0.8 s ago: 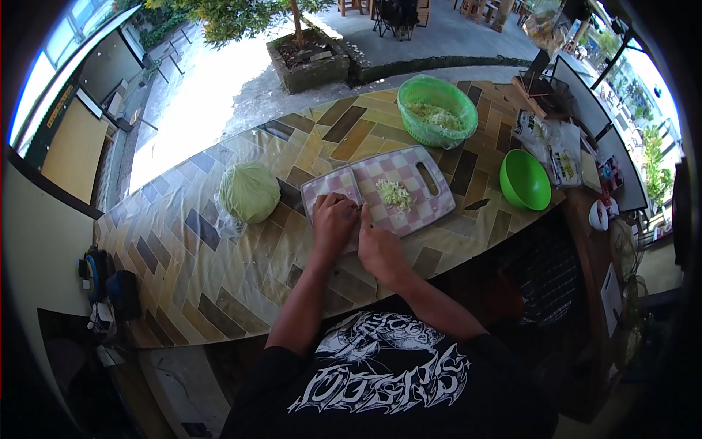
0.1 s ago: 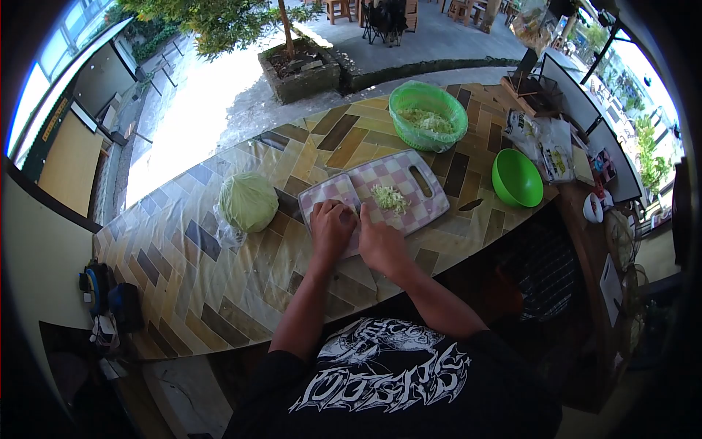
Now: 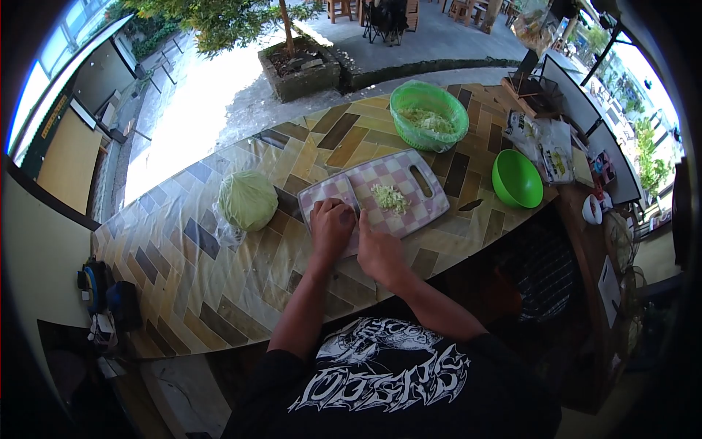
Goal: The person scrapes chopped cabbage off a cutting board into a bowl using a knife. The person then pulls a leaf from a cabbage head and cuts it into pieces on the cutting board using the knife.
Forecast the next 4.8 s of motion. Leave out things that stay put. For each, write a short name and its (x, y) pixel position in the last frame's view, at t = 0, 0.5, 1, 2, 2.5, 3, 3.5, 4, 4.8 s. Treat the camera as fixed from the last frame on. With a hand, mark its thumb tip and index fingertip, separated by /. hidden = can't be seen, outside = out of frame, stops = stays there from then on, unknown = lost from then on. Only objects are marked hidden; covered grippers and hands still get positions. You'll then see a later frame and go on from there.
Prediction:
kitchen knife: (356, 199) (356, 198) (356, 197) (356, 197) (356, 198) (354, 193) (363, 194) (358, 215) (388, 206)
small bunch of chopped cabbage: hidden hidden hidden hidden hidden hidden hidden (361, 207) (388, 194)
left hand: (352, 216)/(349, 210) (351, 218)/(349, 211) (352, 215)/(348, 208) (351, 214)/(348, 209) (351, 215)/(349, 211) (350, 216)/(347, 211) (345, 211)/(344, 208) (331, 204)/(329, 202) (342, 209)/(339, 204)
right hand: (366, 243)/(369, 210) (363, 242)/(368, 209) (362, 244)/(369, 211) (363, 240)/(368, 208) (362, 243)/(367, 210) (364, 235)/(367, 202) (365, 228)/(370, 202) (367, 247)/(365, 221) (393, 238)/(394, 215)

